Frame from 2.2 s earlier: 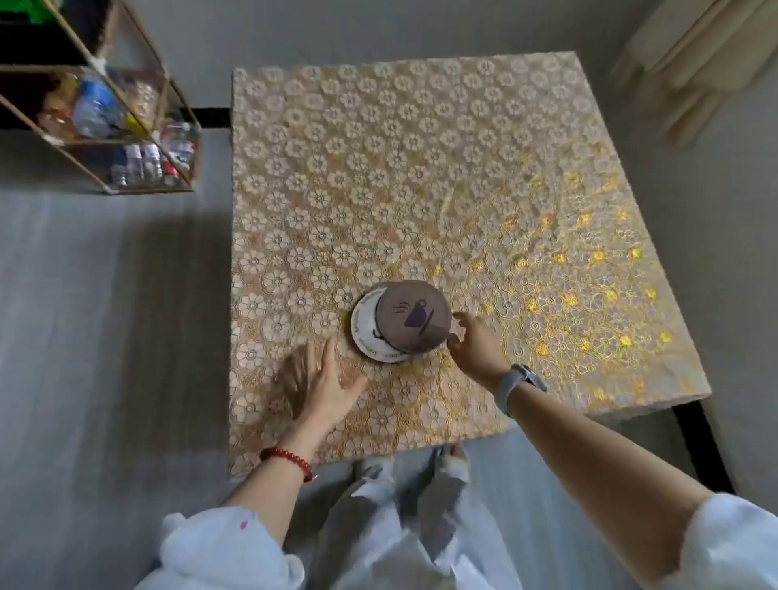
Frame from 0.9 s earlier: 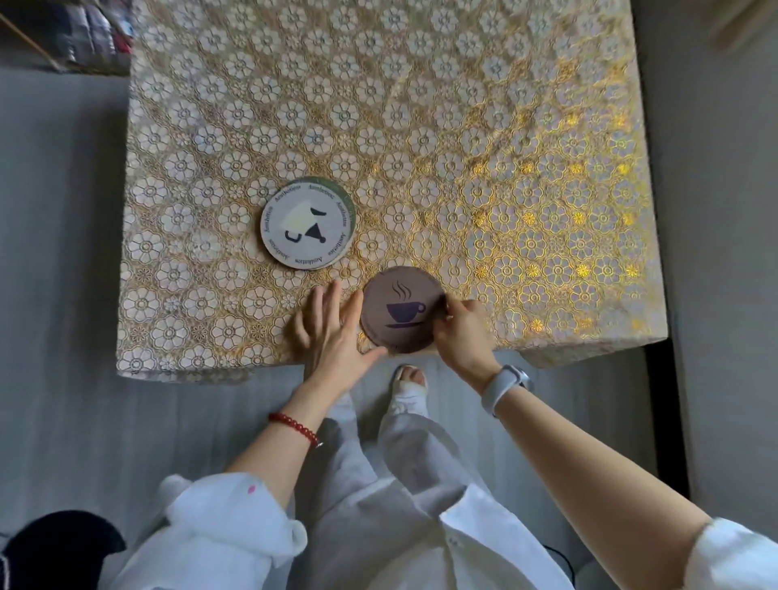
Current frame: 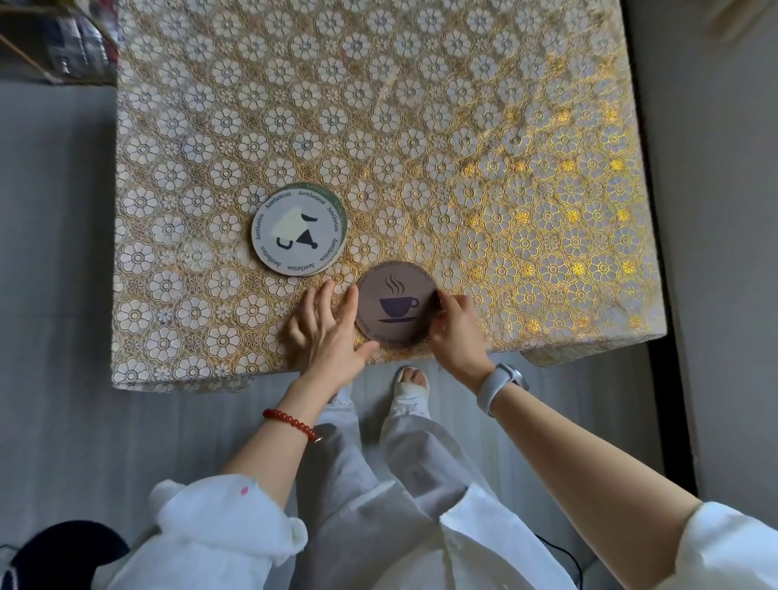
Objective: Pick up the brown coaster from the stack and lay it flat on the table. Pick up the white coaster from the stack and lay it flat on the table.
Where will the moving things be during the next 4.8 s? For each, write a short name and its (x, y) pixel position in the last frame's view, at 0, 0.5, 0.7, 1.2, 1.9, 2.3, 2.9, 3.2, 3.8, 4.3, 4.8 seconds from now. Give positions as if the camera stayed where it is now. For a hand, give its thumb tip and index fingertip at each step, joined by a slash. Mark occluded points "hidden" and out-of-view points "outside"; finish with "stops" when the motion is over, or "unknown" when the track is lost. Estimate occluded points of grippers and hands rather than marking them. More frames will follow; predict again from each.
white coaster with teapot print: (297, 232) (297, 232) (297, 232) (297, 232) (299, 233) (136, 260) outside (65, 89) (194, 131) stops
left hand: (376, 340)/(352, 281) (376, 339)/(352, 281) (377, 337)/(352, 278) (268, 284)/(257, 271) (251, 279)/(216, 240) (30, 281)/(38, 245) outside outside/(20, 14) (115, 60)/(159, 47) (149, 110)/(207, 76) (150, 110)/(207, 79)
right hand: (438, 316)/(431, 296) (428, 331)/(436, 293) (431, 332)/(440, 292) (356, 267)/(355, 240) (318, 247)/(320, 208) (132, 268)/(121, 223) outside (56, 86)/(70, 71) (183, 147)/(229, 135) (181, 153)/(229, 133) (179, 150)/(223, 141)

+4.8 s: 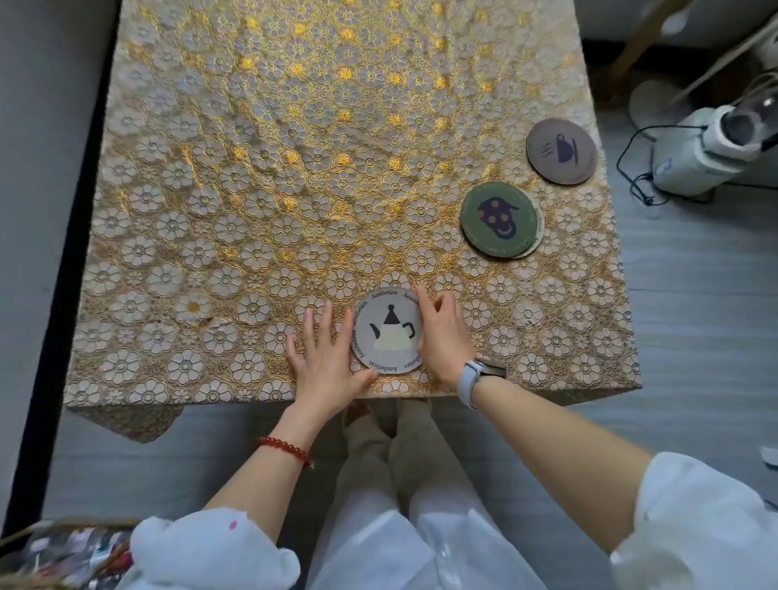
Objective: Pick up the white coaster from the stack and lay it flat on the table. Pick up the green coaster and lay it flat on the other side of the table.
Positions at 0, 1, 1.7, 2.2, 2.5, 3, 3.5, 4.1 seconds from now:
green coaster with dotted teapot print: (498, 219) (498, 219) (499, 219) (497, 220) (444, 185) (19, 319) outside outside
left hand: (378, 364)/(347, 303) (368, 365)/(341, 303) (435, 271)/(412, 212) (450, 282)/(427, 217) (397, 228)/(375, 195) outside outside outside
right hand: (424, 332)/(419, 285) (412, 336)/(410, 307) (503, 237)/(520, 212) (507, 234)/(536, 208) (467, 193)/(454, 159) (35, 290)/(21, 275) outside outside

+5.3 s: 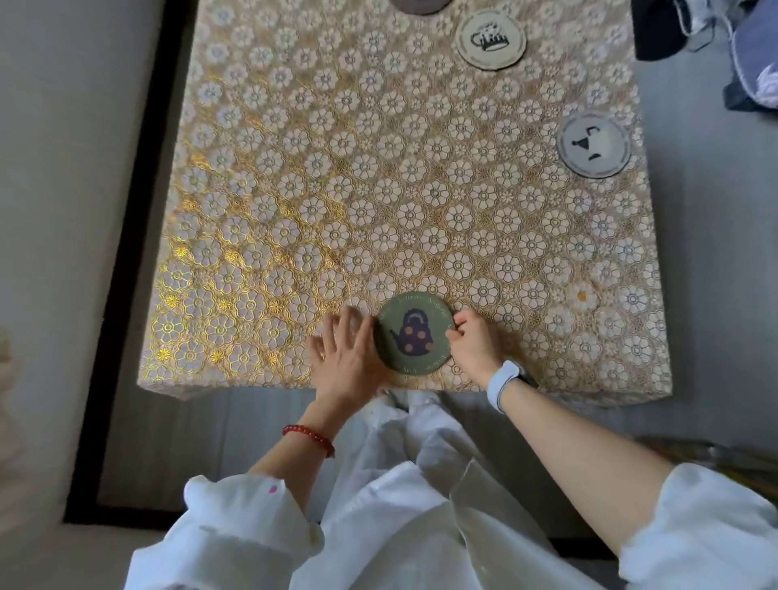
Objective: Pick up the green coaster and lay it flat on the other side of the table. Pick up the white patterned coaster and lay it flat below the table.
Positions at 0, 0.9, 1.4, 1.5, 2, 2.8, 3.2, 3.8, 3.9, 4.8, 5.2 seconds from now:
cream coaster with patterned mug print: (491, 40) (491, 40) (491, 40) (491, 40) (491, 40) (491, 40) (491, 40) (491, 40) (491, 40) (490, 42) (457, 11)
left hand: (391, 359)/(367, 308) (392, 357)/(373, 305) (395, 358)/(371, 305) (392, 355)/(372, 304) (198, 322)/(184, 299) outside outside outside outside (346, 10)/outside (341, 3)/outside
right hand: (452, 329)/(454, 322) (448, 330)/(452, 303) (444, 335)/(451, 301) (443, 330)/(449, 305) (276, 291)/(274, 279) (4, 253)/(16, 240) (19, 125)/(41, 112) (191, 10)/(206, 18) (211, 10)/(207, 14) (469, 48)/(492, 71) (442, 29)/(456, 20)

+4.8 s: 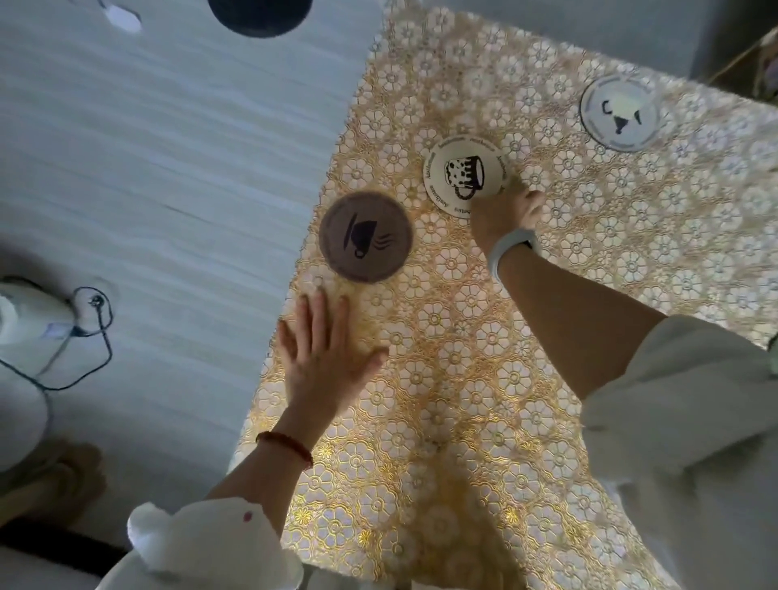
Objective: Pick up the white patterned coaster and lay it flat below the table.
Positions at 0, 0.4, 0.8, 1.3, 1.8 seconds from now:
cream coaster with patterned mug print: (467, 176) (473, 208) (516, 453) (541, 562) (538, 557)
left hand: (384, 345)/(339, 290) (374, 349)/(341, 292) (388, 475)/(376, 418) outside/(479, 528) outside/(492, 506)
right hand: (483, 206)/(514, 189) (503, 236)/(512, 217) (565, 465)/(567, 451) (596, 544)/(578, 531) (580, 586)/(585, 539)

